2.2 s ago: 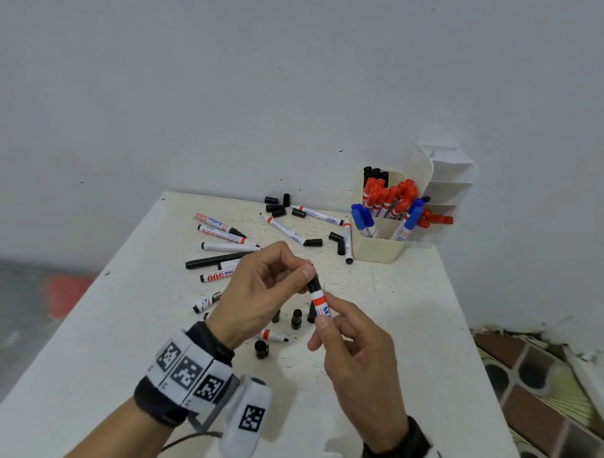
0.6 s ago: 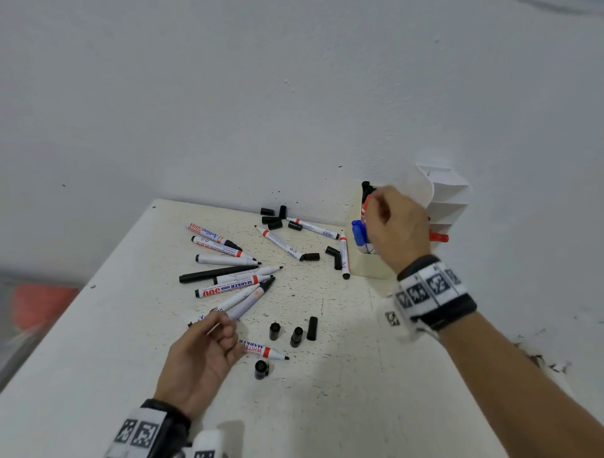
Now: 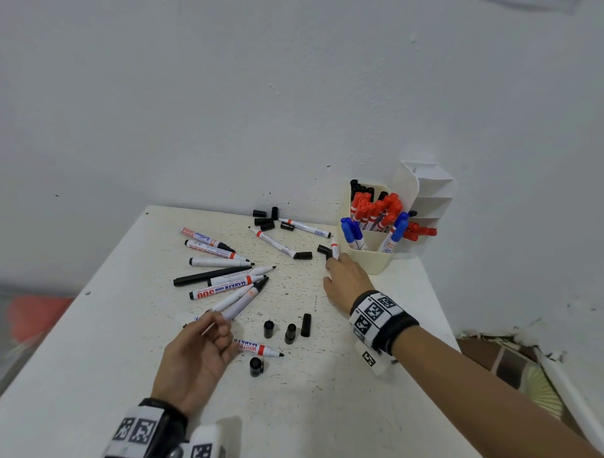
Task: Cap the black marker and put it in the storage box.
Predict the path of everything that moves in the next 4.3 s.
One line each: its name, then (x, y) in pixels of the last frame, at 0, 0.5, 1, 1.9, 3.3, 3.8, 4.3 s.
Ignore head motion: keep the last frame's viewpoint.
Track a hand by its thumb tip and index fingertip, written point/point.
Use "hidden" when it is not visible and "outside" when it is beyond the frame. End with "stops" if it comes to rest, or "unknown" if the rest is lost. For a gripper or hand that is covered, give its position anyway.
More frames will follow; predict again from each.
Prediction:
white marker with red band: (335, 249) (358, 291) (389, 340) (327, 314) (343, 332) (360, 324) (362, 321)
black marker cap: (330, 259) (330, 259) (332, 262) (310, 260) (278, 308) (285, 316) (285, 316)
black marker cap: (303, 255) (303, 255) (303, 255) (303, 255) (303, 255) (303, 255) (319, 236)
left hand: (216, 320)/(223, 319) (279, 273)/(276, 282) (321, 259)/(342, 258) (299, 256)/(302, 246) (277, 310)/(284, 301) (310, 250)/(315, 244) (319, 242)/(325, 236)
right hand: (328, 273)/(329, 267) (356, 306)/(359, 284) (384, 342)/(377, 319) (323, 322)/(313, 320) (342, 341)/(327, 322) (357, 334)/(343, 313) (358, 331)/(347, 312)

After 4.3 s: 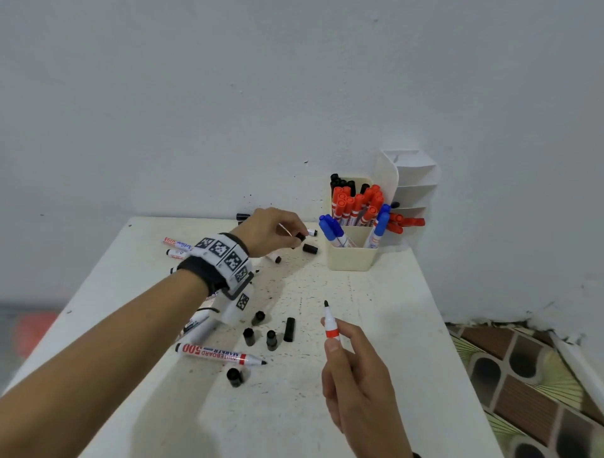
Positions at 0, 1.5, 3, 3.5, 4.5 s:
white marker with red band: (332, 330) (353, 238) hidden hidden hidden
white marker with red band: (273, 256) (273, 256) (244, 243) (276, 248) (344, 309)
black marker cap: (299, 237) (359, 188) hidden hidden hidden
left hand: (299, 244)/(305, 236) (196, 325)/(218, 311) (162, 342)/(190, 333) (163, 324)/(192, 318) (303, 245)/(301, 240)
right hand: (328, 341)/(315, 321) (354, 210)/(368, 174) (265, 251)/(252, 239) (282, 269)/(280, 244) (346, 321)/(334, 326)

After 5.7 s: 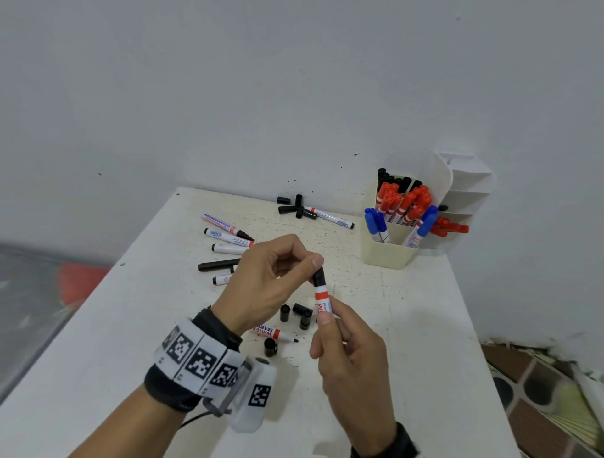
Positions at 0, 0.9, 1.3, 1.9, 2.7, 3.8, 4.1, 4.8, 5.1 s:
white marker with red band: (324, 304) (428, 142) (406, 173) hidden hidden hidden hidden hidden hidden
white marker with red band: (223, 280) (223, 280) (223, 280) (223, 280) (237, 257) (377, 346) (374, 342) (364, 338) (338, 303)
black marker cap: (302, 310) (302, 310) (302, 310) (302, 310) (302, 310) (302, 310) (302, 310) (311, 267) (315, 262)
black marker cap: (318, 277) (453, 119) (407, 166) hidden hidden hidden hidden hidden hidden
left hand: (318, 257)/(310, 269) (215, 304)/(248, 292) (223, 292)/(238, 294) (219, 300)/(234, 298) (219, 297)/(234, 297) (311, 304)/(314, 305) (306, 293)/(310, 295) (312, 272)/(313, 263) (316, 271)/(318, 248)
right hand: (322, 314)/(306, 305) (443, 128)/(457, 106) (407, 165)/(410, 159) (330, 168)/(327, 165) (271, 256)/(271, 252) (352, 316)/(347, 317) (351, 317)/(345, 318) (346, 320)/(340, 319) (329, 316)/(324, 317)

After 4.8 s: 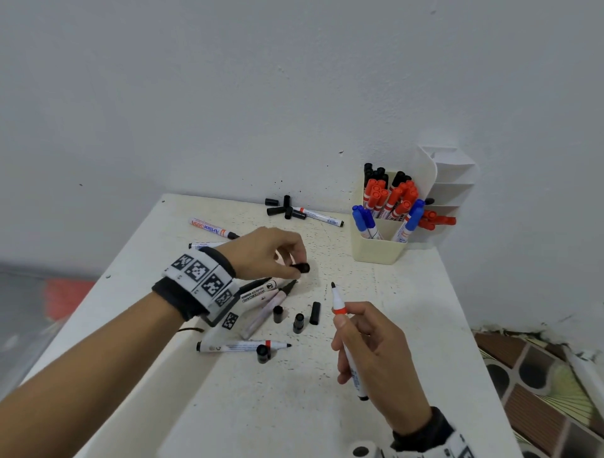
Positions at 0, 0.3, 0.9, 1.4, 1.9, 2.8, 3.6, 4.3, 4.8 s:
white marker with red band: (348, 340) (323, 308) (326, 310) (359, 325) (346, 312) (359, 301) (365, 301) (361, 297) (322, 277)
black marker cap: (300, 268) (302, 264) (299, 276) (296, 304) stops
black marker cap: (272, 202) (272, 202) (272, 202) (272, 202) (272, 202) (272, 202) (274, 199) (275, 197) (298, 242)
left hand: (301, 273)/(302, 263) (303, 273)/(304, 249) (301, 283)/(300, 263) (300, 300)/(305, 292) (248, 247)/(250, 246) (272, 208)/(271, 197) (269, 201)/(273, 200) (273, 199)/(270, 195) (295, 248)/(296, 227)
right hand: (337, 320)/(331, 320) (319, 317)/(314, 318) (325, 318)/(318, 325) (353, 322)/(346, 327) (343, 320)/(334, 324) (353, 315)/(345, 320) (360, 317)/(352, 320) (356, 313)/(347, 314) (320, 294)/(315, 268)

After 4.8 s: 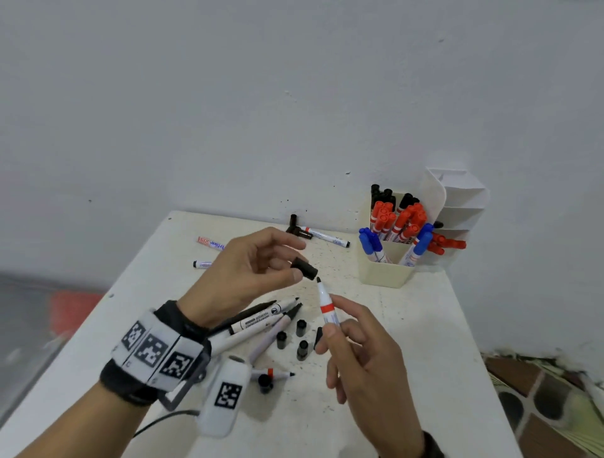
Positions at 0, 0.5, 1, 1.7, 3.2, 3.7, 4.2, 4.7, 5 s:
white marker with red band: (328, 310) (316, 319) (307, 316) (414, 176) hidden hidden hidden hidden hidden
white marker with red band: (327, 237) (327, 237) (327, 237) (327, 237) (314, 230) (332, 257) (366, 322) (367, 344) (356, 344)
black marker cap: (304, 269) (306, 298) (298, 294) (431, 154) hidden hidden hidden hidden hidden
left hand: (300, 276)/(302, 253) (302, 290)/(305, 283) (300, 286)/(303, 274) (210, 333)/(242, 320) (212, 332)/(229, 323) (204, 314)/(224, 312) (292, 239)/(301, 236) (311, 237)/(310, 235) (301, 247)/(309, 239)
right hand: (326, 326)/(322, 299) (316, 334)/(308, 312) (305, 325)/(300, 314) (422, 159)/(434, 142) (324, 245)/(324, 237) (332, 263)/(333, 253) (359, 332)/(358, 316) (356, 359)/(357, 337) (351, 363)/(344, 338)

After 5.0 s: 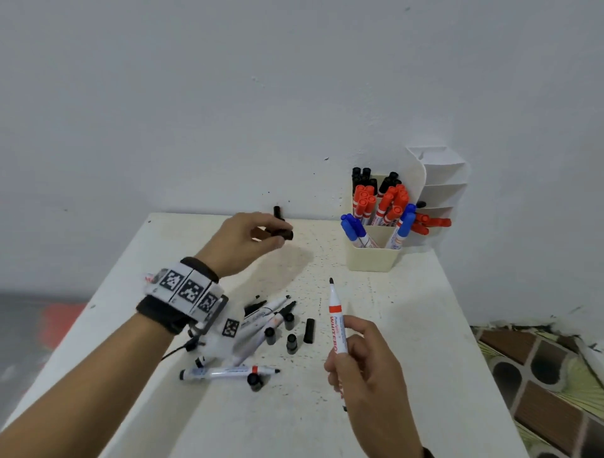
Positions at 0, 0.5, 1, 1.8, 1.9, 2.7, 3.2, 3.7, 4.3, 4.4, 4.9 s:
white marker with red band: (338, 335) (290, 342) (280, 348) (395, 146) (385, 150) hidden hidden hidden hidden hidden hidden
white marker with red band: (170, 300) (170, 300) (170, 300) (170, 300) (170, 300) (170, 300) (170, 300) (170, 300) (207, 301) (207, 301) (199, 276)
black marker cap: (282, 234) (263, 289) (276, 315) (429, 114) (409, 121) hidden hidden hidden hidden hidden hidden
black marker cap: (279, 225) (279, 225) (279, 225) (279, 225) (279, 225) (279, 225) (277, 226) (291, 217) (297, 264) (300, 273) (294, 273)
left hand: (282, 240)/(289, 230) (256, 299)/(258, 277) (273, 298)/(272, 302) (187, 343)/(221, 326) (188, 344)/(222, 329) (188, 340)/(209, 332) (168, 358)/(198, 346) (152, 330)/(176, 328) (208, 296)/(213, 292) (209, 297)/(211, 293) (211, 271)/(207, 268)
right hand: (335, 354)/(326, 330) (294, 369)/(282, 349) (286, 361)/(270, 348) (413, 125)/(432, 99) (402, 130)/(412, 108) (285, 175)/(287, 179) (279, 232)/(278, 221) (285, 224)/(283, 210) (293, 264)/(295, 250) (298, 272)/(299, 260) (294, 271)/(298, 261)

